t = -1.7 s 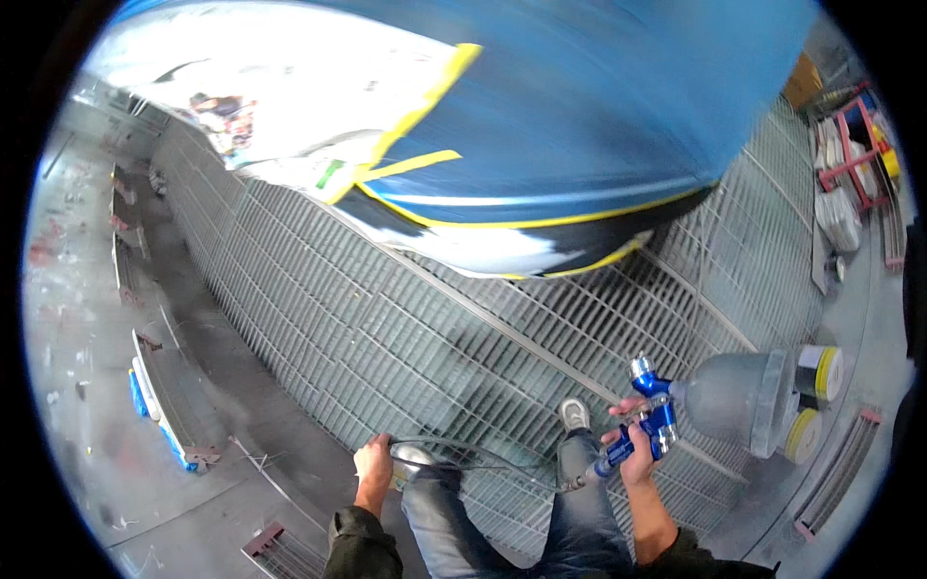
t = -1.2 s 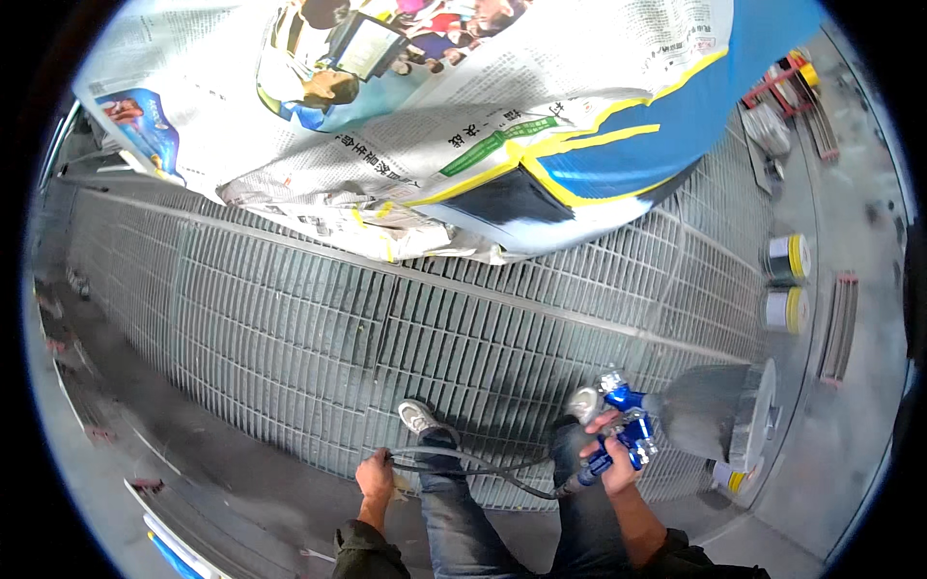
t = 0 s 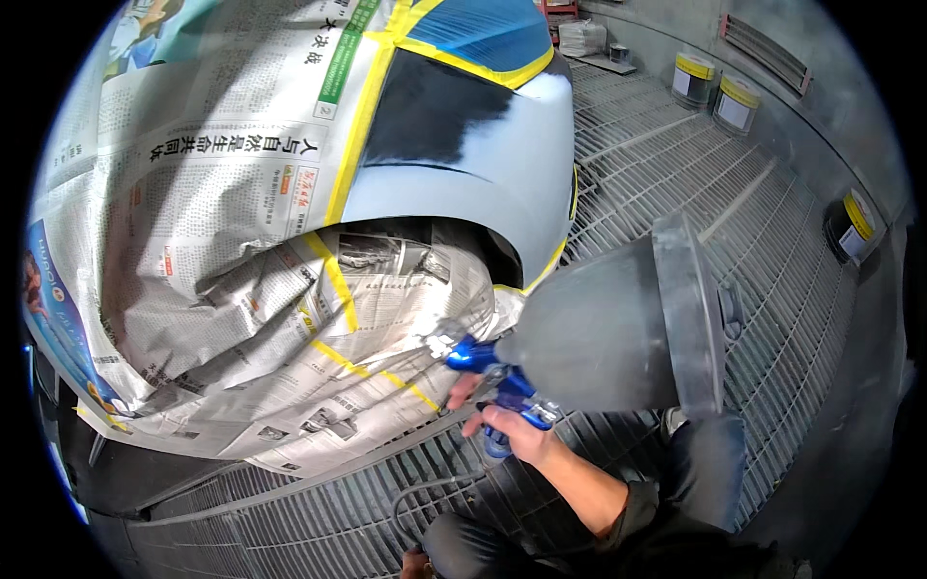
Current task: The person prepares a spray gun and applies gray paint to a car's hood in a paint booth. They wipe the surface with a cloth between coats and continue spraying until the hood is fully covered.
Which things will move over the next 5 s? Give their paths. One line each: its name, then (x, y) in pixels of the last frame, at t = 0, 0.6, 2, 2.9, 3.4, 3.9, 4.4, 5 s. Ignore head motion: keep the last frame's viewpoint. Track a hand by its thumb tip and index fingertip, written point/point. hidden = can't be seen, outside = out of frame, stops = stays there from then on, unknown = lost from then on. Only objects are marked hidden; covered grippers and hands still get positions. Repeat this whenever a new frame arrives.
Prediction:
blue spray gun with gray cup: (507, 379) (571, 367) (619, 302) (625, 317) (646, 259) (659, 144) (647, 259) (672, 170)
gray air hose: (420, 488) (433, 495) (573, 423) (619, 404) (646, 379) (652, 328) (672, 369) (695, 353)
small beige cloth: hidden hidden hidden hidden (547, 475) (565, 464) (551, 471) (570, 477)
left hand: (428, 555)/(428, 553) (435, 559)/(433, 559) (475, 515)/(473, 508) (545, 465)/(541, 452) (551, 451)/(546, 438) (566, 432)/(560, 417) (552, 441)/(550, 425) (568, 436)/(566, 416)
right hand: (484, 411)/(466, 381) (551, 388)/(547, 378) (618, 316)/(612, 318) (633, 327)/(619, 320) (656, 283)/(639, 259) (664, 168)/(658, 164) (674, 280)/(644, 260) (704, 209)/(680, 190)

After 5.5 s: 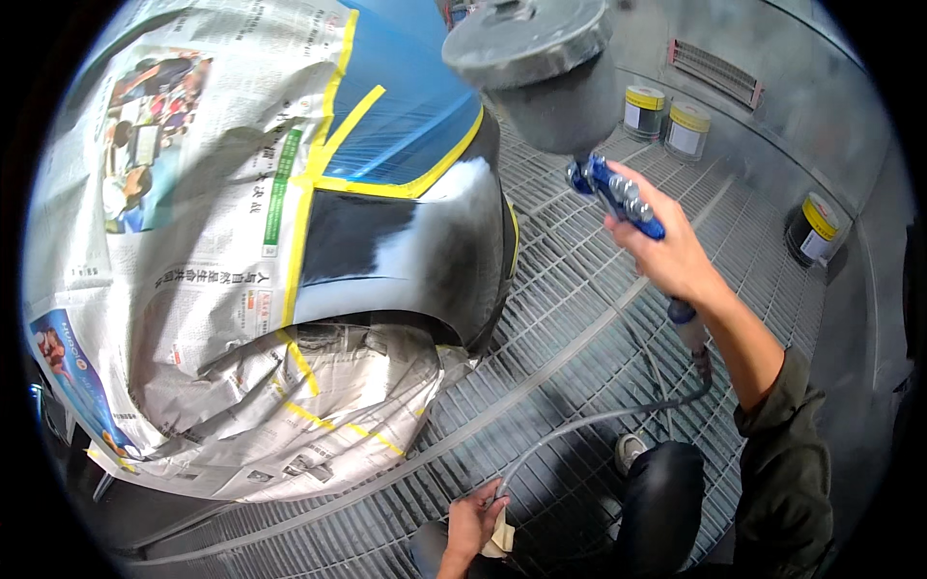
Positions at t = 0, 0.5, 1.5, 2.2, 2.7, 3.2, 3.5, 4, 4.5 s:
blue spray gun with gray cup: (597, 174) (516, 247) (318, 265) (467, 169) (539, 51) (533, 67) (520, 72) (580, 118) (580, 154)
gray air hose: (601, 417) (549, 489) (521, 547) (577, 523) (682, 372) (698, 291) (699, 276) (655, 283) (642, 290)
small beige cloth: (500, 537) (471, 571) outside outside (560, 527) (640, 466) (648, 448) (623, 446) (616, 443)
left hand: (507, 501)/(498, 484) (478, 540)/(471, 524) (482, 577)/(475, 562) (493, 570)/(489, 559) (544, 494)/(534, 484) (612, 444)/(599, 434) (615, 430)/(605, 421) (590, 422)/(580, 411) (583, 422)/(571, 413)
right hand: (615, 230)/(599, 173) (547, 316)/(522, 235) (367, 369)/(376, 301) (484, 217)/(475, 224) (551, 67)/(531, 87) (547, 80)/(533, 94) (536, 85)/(524, 102) (594, 137)/(584, 139) (597, 172)/(593, 177)

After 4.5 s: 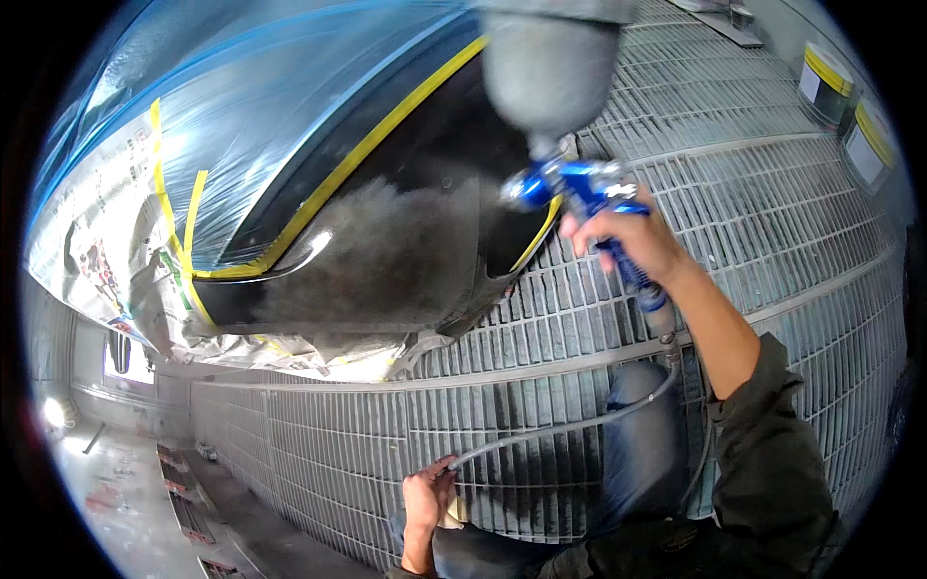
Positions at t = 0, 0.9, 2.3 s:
blue spray gun with gray cup: (568, 177) (609, 148) (615, 238)
gray air hose: (572, 426) (583, 369) (590, 381)
small beige cloth: (456, 511) (469, 461) (495, 480)
left hand: (452, 474)/(450, 459) (479, 425)/(479, 405) (501, 449)/(499, 434)
right hand: (587, 225)/(577, 230) (631, 186)/(608, 180) (620, 268)/(610, 260)

